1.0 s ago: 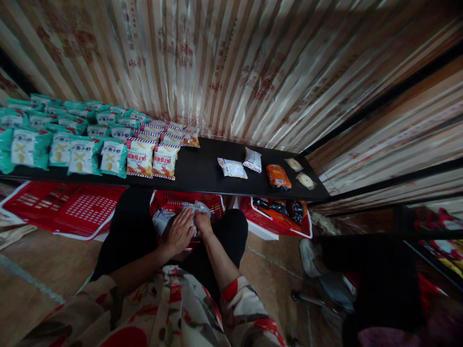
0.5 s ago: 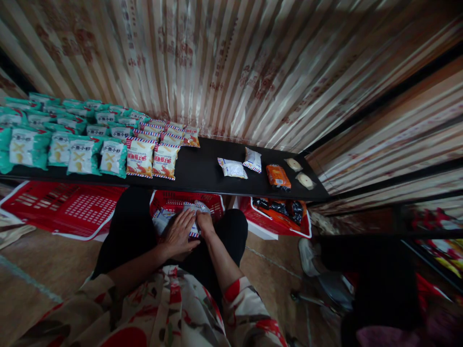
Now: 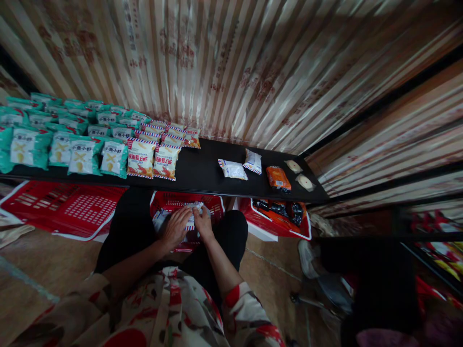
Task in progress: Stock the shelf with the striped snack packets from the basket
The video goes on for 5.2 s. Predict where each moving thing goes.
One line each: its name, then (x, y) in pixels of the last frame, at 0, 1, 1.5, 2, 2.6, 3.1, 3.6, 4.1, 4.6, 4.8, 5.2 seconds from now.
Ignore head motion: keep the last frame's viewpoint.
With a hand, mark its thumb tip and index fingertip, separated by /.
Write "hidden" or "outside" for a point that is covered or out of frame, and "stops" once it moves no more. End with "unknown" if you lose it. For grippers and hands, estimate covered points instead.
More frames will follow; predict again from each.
striped snack packet: (190, 218) (189, 225) (189, 222) (194, 216) (197, 206) (195, 202) (196, 192) (197, 188) (198, 180) (198, 178) (199, 169)
left hand: (185, 227)/(193, 214) (192, 216)/(192, 218) (196, 213)/(191, 215) (194, 206)/(194, 206) (198, 212)/(196, 206) (193, 206)/(191, 201) (192, 194)/(190, 188) (194, 188)/(192, 184) (191, 189)/(189, 180) (191, 185)/(189, 177) (192, 176)/(190, 169)
right hand: (196, 208)/(199, 206) (196, 214)/(191, 209) (199, 210)/(196, 215) (207, 204)/(202, 210) (212, 200)/(204, 206) unknown

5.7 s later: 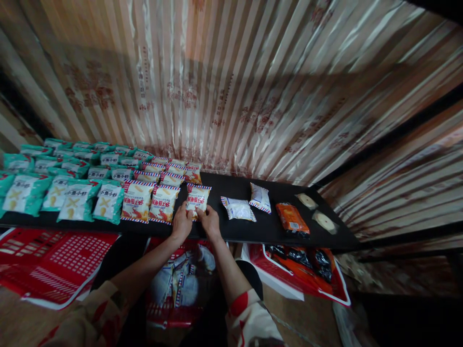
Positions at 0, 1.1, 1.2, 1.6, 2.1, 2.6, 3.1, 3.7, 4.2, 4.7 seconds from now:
striped snack packet: (197, 201) (196, 187) (196, 186) (196, 182) (196, 181) (195, 181) (195, 180) (194, 181) (193, 183) (192, 185)
left hand: (190, 210)/(188, 202) (189, 207)/(189, 193) (190, 206)/(188, 192) (190, 204)/(188, 191) (189, 204)/(189, 190) (188, 204)/(188, 190) (189, 206)/(189, 190) (189, 205)/(189, 191) (192, 210)/(193, 199) (195, 224)/(199, 216)
right hand: (198, 210)/(198, 206) (197, 194)/(198, 193) (196, 193)/(198, 192) (197, 189)/(198, 188) (196, 189)/(197, 188) (196, 189)/(199, 186) (197, 189)/(201, 182) (197, 192)/(203, 184) (199, 200)/(204, 193) (202, 214)/(200, 209)

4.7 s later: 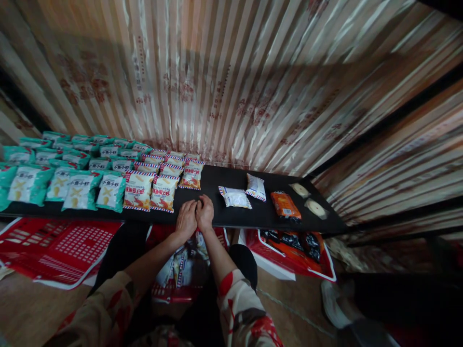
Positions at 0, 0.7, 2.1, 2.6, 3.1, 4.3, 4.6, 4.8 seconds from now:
left hand: (195, 212)/(198, 204) (198, 242)/(202, 235) (180, 277)/(187, 265) (180, 274)/(187, 262) (184, 260)/(188, 249) (184, 248)/(179, 241) stops
right hand: (201, 203)/(199, 198) (202, 233)/(195, 227) (199, 259)/(200, 260) (199, 258)/(197, 260) (203, 253)/(200, 254) (207, 252)/(203, 253) unknown

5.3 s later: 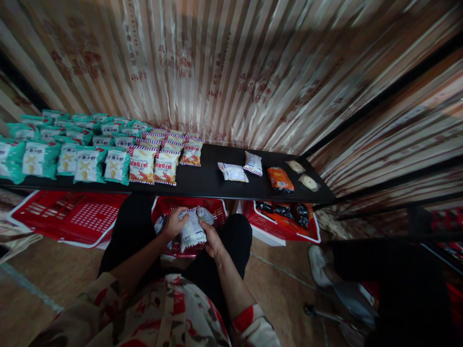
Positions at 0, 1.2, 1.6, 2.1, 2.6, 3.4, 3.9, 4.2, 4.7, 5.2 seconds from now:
striped snack packet: (192, 229) (192, 218) (191, 217) (193, 222) (192, 224) (189, 226) (187, 227) (190, 223) (193, 216) (195, 210)
right hand: (199, 221)/(195, 222) (208, 216)/(205, 215) (207, 213)/(203, 215) (203, 216)/(202, 219) (202, 216)/(201, 220) (202, 216)/(202, 211) (194, 220)/(193, 214) (198, 215)/(196, 218) (203, 209)/(200, 215) (206, 204)/(202, 210)

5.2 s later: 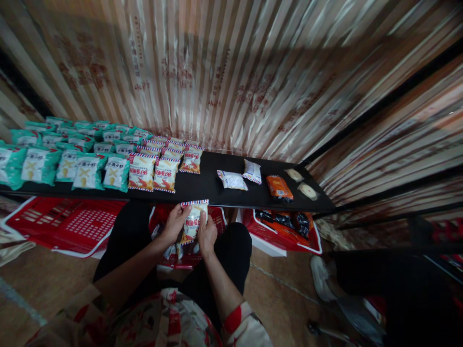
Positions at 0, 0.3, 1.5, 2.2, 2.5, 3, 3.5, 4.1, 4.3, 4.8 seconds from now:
striped snack packet: (193, 219) (194, 216) (195, 204) (193, 196) (194, 193) (195, 187) (194, 184) (195, 176) (195, 175) (193, 170)
left hand: (193, 207)/(191, 208) (194, 208)/(193, 209) (194, 212)/(191, 206) (190, 201)/(188, 198) (189, 199)/(187, 195) (187, 199)/(186, 191) (186, 194)/(185, 186) (187, 189)/(185, 180) (189, 191)/(186, 179) (189, 191)/(188, 178)
right hand: (205, 213)/(200, 219) (205, 210)/(201, 216) (207, 201)/(201, 207) (199, 202)/(196, 201) (198, 200)/(197, 200) (200, 195)/(198, 195) (198, 190)/(198, 190) (197, 185)/(198, 185) (197, 183)/(198, 183) (195, 178)/(196, 178)

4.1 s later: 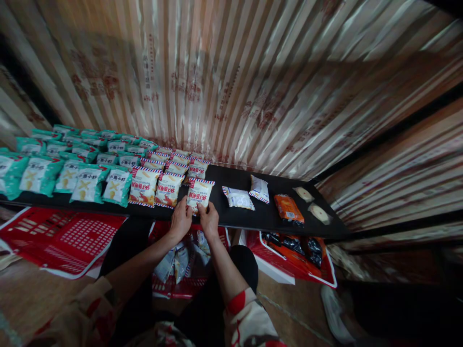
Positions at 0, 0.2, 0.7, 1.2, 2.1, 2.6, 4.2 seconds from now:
striped snack packet: (199, 195) (199, 194) (197, 187) (198, 184) (195, 181) (195, 181) (193, 185)
left hand: (189, 207)/(187, 197) (191, 210)/(189, 196) (191, 209)/(191, 195) (191, 207)/(192, 193) (191, 206)/(191, 192) (192, 206)/(192, 192) (190, 221)/(195, 212)
right hand: (201, 204)/(201, 203) (200, 202)/(201, 201) (198, 195)/(199, 195) (198, 193)/(199, 192) (200, 189)/(204, 185) (201, 187)/(202, 181) (200, 207)/(199, 200)

